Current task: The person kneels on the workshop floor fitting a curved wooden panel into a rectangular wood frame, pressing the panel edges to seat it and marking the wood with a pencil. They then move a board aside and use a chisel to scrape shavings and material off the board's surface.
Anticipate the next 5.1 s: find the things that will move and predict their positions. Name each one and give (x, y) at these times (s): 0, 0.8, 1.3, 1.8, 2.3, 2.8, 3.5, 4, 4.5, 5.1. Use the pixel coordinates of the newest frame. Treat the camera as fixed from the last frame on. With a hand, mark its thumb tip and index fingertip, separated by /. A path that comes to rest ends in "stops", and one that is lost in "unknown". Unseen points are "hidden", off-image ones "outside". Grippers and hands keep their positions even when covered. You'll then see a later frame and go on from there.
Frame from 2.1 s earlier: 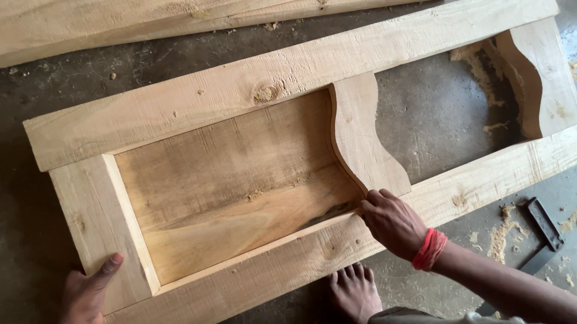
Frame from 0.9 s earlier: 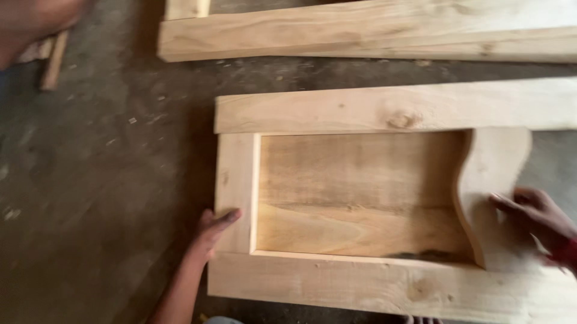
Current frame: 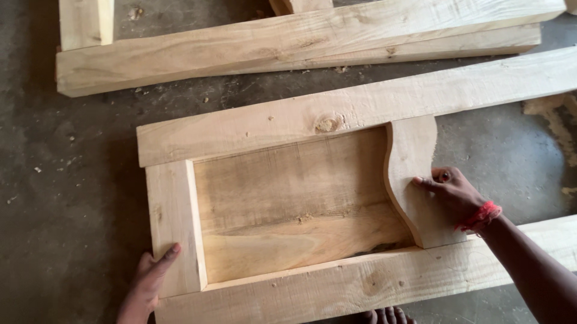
wooden panel board with dark streak: (296, 205) (297, 206) (307, 200) (297, 206) (307, 202) (307, 202) (303, 200) (295, 205) (301, 200) (299, 200)
left hand: (177, 248)/(168, 254) (177, 247)/(165, 255) (181, 241)/(178, 244) (175, 248)/(172, 249) (181, 243)/(182, 243) (180, 239)/(176, 241) (178, 245)/(172, 246) (174, 250)/(165, 254) (178, 247)/(161, 248) (175, 251)/(172, 248)
right hand: (416, 180)/(419, 189) (414, 179)/(426, 192) (416, 175)/(421, 185) (415, 180)/(422, 191) (414, 175)/(421, 188) (416, 174)/(421, 186) (418, 175)/(428, 189) (413, 179)/(418, 191) (422, 176)/(428, 187) (408, 214)/(416, 213)

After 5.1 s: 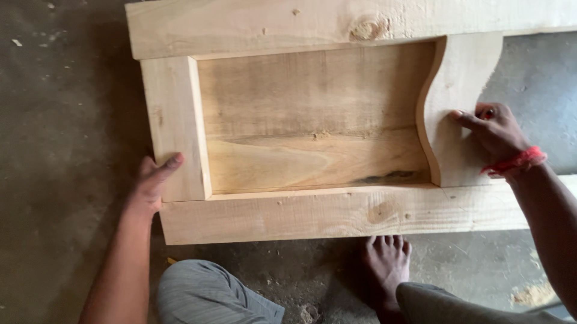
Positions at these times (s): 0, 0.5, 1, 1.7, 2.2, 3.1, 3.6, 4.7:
wooden panel board with dark streak: (313, 122) (305, 121) (320, 118) (322, 114) (319, 115) (304, 118) stops
red pencil: (488, 113) (484, 117) (488, 112) (484, 116) (483, 113) (473, 115) (472, 114) (468, 113)
left hand: (179, 158)/(175, 156) (172, 159)/(173, 155) (181, 156)/(183, 153) (186, 160)/(186, 150) (185, 155)/(180, 148) (175, 158)/(178, 150) stops
right hand: (428, 151)/(436, 151) (369, 257)/(371, 233) (373, 241)/(380, 228) (371, 235)/(379, 221) (370, 233)/(378, 218) (364, 246)/(370, 224) (362, 247)/(366, 225) (359, 250)/(367, 226)

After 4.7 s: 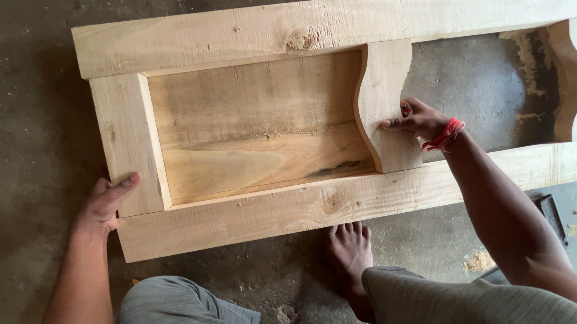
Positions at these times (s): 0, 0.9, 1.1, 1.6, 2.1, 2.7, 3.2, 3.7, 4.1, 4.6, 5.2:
wooden panel board with dark streak: (261, 127) (280, 121) (279, 119) (277, 120) (267, 125) (256, 129) (264, 124) (278, 121) (259, 126) (261, 127) (269, 123)
left hand: (136, 177)/(135, 168) (147, 171)/(150, 166) (148, 166)/(145, 163) (145, 167)/(137, 165) (141, 175)/(144, 169) (136, 174)/(136, 166) (137, 177)/(140, 169) (141, 175)/(144, 166) (134, 178)/(136, 172) (135, 178)/(133, 167) (137, 179)/(138, 169)
right hand: (331, 247)/(335, 224) (341, 232)/(344, 216) (341, 232)/(345, 213) (338, 230)/(343, 212) (340, 238)/(340, 222) (329, 245)/(333, 225) (335, 242)/(339, 223) (334, 240)/(338, 214) (333, 244)/(336, 222) (335, 246)/(336, 223) (338, 243)/(341, 223)

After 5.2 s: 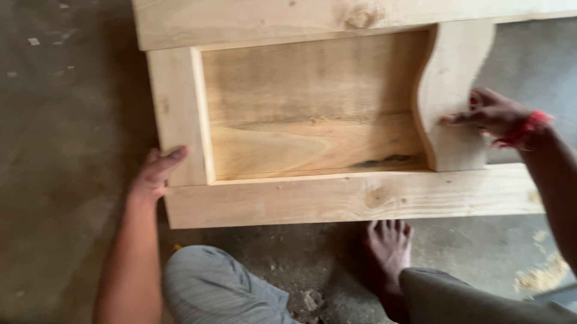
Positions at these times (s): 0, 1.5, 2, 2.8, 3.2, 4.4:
wooden frame with curved crosspieces: (446, 97) (392, 114) (436, 99) (445, 100) (444, 95) (444, 89)
wooden panel board with dark streak: (313, 106) (304, 109) (310, 107) (301, 111) (303, 112) (313, 106)
red pencil: (474, 101) (224, 163) (351, 163) hidden hidden (475, 114)
left hand: (183, 152)/(184, 143) (193, 144)/(196, 140) (188, 152)/(193, 147) (182, 152)/(180, 149) (182, 153)/(178, 150) (188, 138)/(186, 149)
right hand: (370, 237)/(376, 217) (221, 171)/(225, 171) (344, 165)/(347, 166) (409, 164)/(422, 164) (315, 149)/(317, 160) (454, 112)/(462, 138)

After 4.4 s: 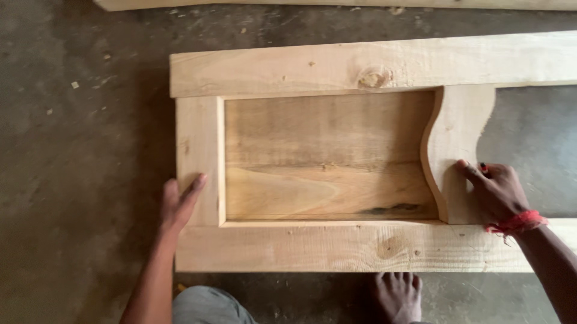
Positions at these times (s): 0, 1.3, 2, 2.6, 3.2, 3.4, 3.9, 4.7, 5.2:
wooden frame with curved crosspieces: (454, 153) (492, 157) stops
wooden panel board with dark streak: (326, 157) (348, 152) stops
red pencil: (483, 168) (538, 177) (392, 157) (376, 145) (386, 152) (370, 154) (493, 179) (497, 183) (511, 191)
left hand: (203, 178)/(199, 188) (333, 160)/(309, 123) (263, 154)/(220, 119) (251, 151)/(213, 124) (255, 149)/(216, 124) (257, 147)/(217, 121) (250, 150)/(210, 124) (229, 152)/(189, 127) (230, 153)/(190, 128)
right hand: (462, 166)/(472, 190) (545, 155)/(505, 157) (376, 151)/(375, 149) (362, 140)/(364, 138) (367, 142)/(373, 145) (352, 150)/(357, 151) (467, 162)/(467, 160) (481, 171)/(479, 172) (489, 176)/(488, 176)

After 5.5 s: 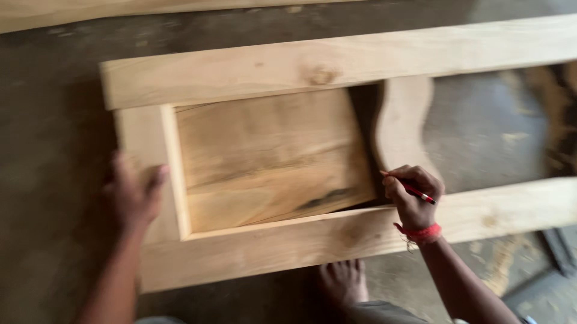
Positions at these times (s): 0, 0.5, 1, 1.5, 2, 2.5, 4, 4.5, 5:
red pencil: (410, 189) (300, 154) (291, 155) (302, 156) (310, 153) (313, 147) (434, 148) hidden hidden
left hand: (166, 171)/(118, 151) (177, 167)/(130, 145) (179, 166)/(132, 146) (179, 166)/(131, 146) (179, 166)/(132, 147) (181, 164)/(133, 146) (179, 167)/(132, 149) stops
right hand: (389, 177)/(389, 177) (283, 150)/(286, 148) (278, 154)/(277, 148) (286, 150)/(289, 150) (295, 143)/(299, 146) (299, 138)/(301, 140) (421, 134)/(423, 139) (335, 264)/(332, 247) (340, 270)/(332, 249)

